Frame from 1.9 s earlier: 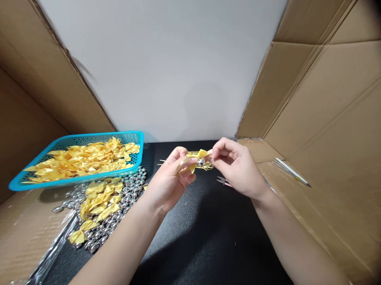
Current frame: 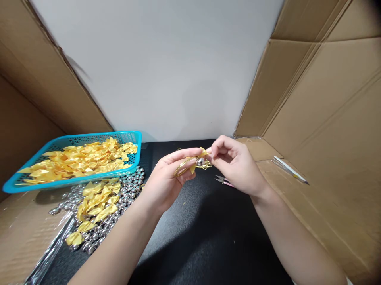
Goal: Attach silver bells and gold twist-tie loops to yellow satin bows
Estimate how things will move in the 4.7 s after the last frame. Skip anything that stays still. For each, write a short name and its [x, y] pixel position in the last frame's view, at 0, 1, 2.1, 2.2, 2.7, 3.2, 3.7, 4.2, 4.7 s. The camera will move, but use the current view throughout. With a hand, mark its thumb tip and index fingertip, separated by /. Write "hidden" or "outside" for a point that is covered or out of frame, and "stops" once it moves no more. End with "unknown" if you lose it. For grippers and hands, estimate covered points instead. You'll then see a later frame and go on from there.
right hand: [208, 156]/[215, 159] [212, 156]/[217, 161] [210, 158]/[217, 160] [210, 158]/[216, 159] [206, 158]/[218, 157] [208, 158]/[217, 159] [208, 156]/[217, 158] [210, 159]/[217, 159] [205, 153]/[210, 147]

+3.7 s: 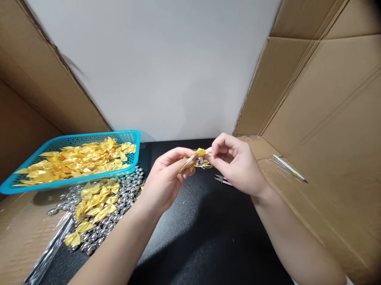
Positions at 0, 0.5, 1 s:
left hand: [199, 159]/[195, 158] [200, 161]/[203, 156] [197, 157]/[196, 152]
right hand: [206, 156]/[215, 158] [208, 158]/[216, 159] [203, 153]/[209, 146]

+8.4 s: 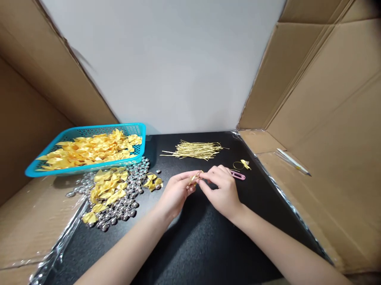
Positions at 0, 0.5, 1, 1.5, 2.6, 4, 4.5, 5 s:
yellow satin bow with silver bell and gold twist tie: [195, 179] [195, 185] [195, 186] [194, 187] [196, 184] [192, 181] [196, 183] [198, 186]
left hand: [202, 178]/[201, 173] [199, 184]/[200, 181] [201, 188]/[203, 189] [200, 188]/[202, 182] [199, 185]/[200, 180] [191, 181]/[195, 180] [194, 185]/[198, 187] [200, 188]/[201, 185]
right hand: [201, 177]/[197, 180] [198, 182]/[197, 187] [199, 183]/[200, 188] [200, 187]/[198, 192] [199, 189]/[194, 194] [210, 190]/[206, 192] [212, 187]/[210, 188] [219, 181]/[217, 181]

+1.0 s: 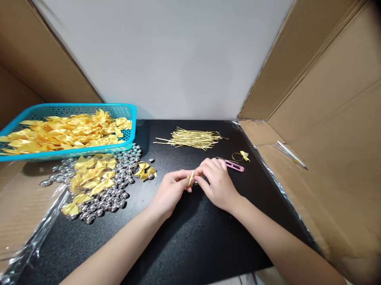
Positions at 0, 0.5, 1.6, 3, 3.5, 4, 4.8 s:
yellow satin bow with silver bell and gold twist tie: [192, 177] [192, 179] [194, 176] [189, 172] [193, 175] [196, 178] [200, 179]
left hand: [198, 181]/[201, 181] [198, 180]/[200, 174] [196, 177]/[197, 171] [188, 173]/[192, 171] [191, 177]/[195, 179] [198, 180]/[199, 177] [200, 183]/[195, 182]
right hand: [196, 175]/[197, 180] [198, 180]/[195, 184] [197, 182]/[191, 187] [209, 183]/[206, 186] [212, 180]/[210, 182] [220, 174]/[218, 174] [223, 170]/[222, 170]

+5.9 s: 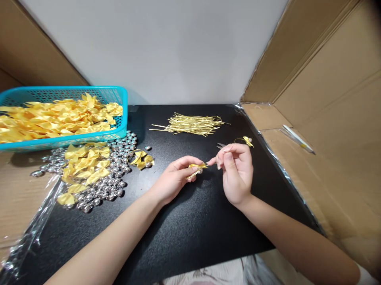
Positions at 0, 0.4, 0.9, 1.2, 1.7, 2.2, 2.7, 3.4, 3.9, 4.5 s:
left hand: [201, 170]/[200, 167] [201, 172]/[205, 171] [200, 169]/[206, 160] [197, 167]/[205, 156] [198, 165]/[203, 154] [201, 167]/[205, 158] [199, 163]/[199, 154] [197, 161]/[193, 158] stops
right hand: [227, 154]/[225, 154] [226, 154]/[224, 154] [225, 160]/[224, 161] [222, 171]/[220, 172] [223, 172]/[220, 171] [210, 174]/[202, 170] [207, 169]/[202, 166] [205, 173]/[211, 179] stops

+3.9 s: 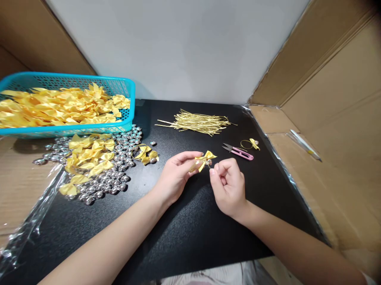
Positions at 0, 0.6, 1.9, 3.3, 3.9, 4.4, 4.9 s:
yellow satin bow with silver bell and gold twist tie: [205, 159] [206, 160] [205, 160] [205, 157] [203, 158] [195, 154] [193, 152]
left hand: [205, 162]/[200, 156] [204, 160]/[202, 156] [200, 160]/[200, 158] [203, 160]/[199, 155] [202, 159]/[199, 155] [195, 154]/[191, 152] [194, 153]/[190, 151]
right hand: [213, 172]/[221, 180] [213, 171]/[220, 179] [214, 169]/[221, 176] [222, 155]/[219, 150] [218, 162]/[218, 160] [211, 158]/[211, 153] [208, 161]/[210, 142]

